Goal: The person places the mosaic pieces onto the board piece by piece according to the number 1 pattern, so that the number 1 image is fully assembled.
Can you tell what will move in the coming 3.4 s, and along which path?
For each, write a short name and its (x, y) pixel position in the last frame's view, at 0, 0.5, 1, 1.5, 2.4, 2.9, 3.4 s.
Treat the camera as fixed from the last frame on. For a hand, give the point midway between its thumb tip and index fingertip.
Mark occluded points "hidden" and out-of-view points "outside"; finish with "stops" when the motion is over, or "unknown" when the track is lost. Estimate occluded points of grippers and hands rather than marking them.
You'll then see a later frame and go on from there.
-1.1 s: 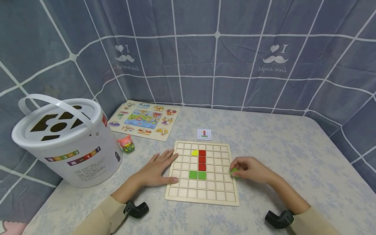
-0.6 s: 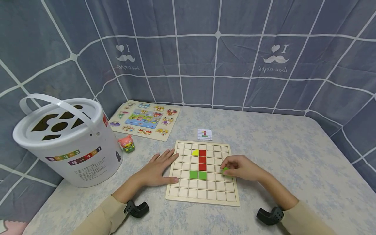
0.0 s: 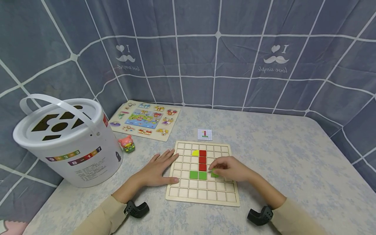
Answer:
right hand: (209, 172) (205, 173) (205, 175) (206, 176) (215, 169) (238, 167) (252, 159)

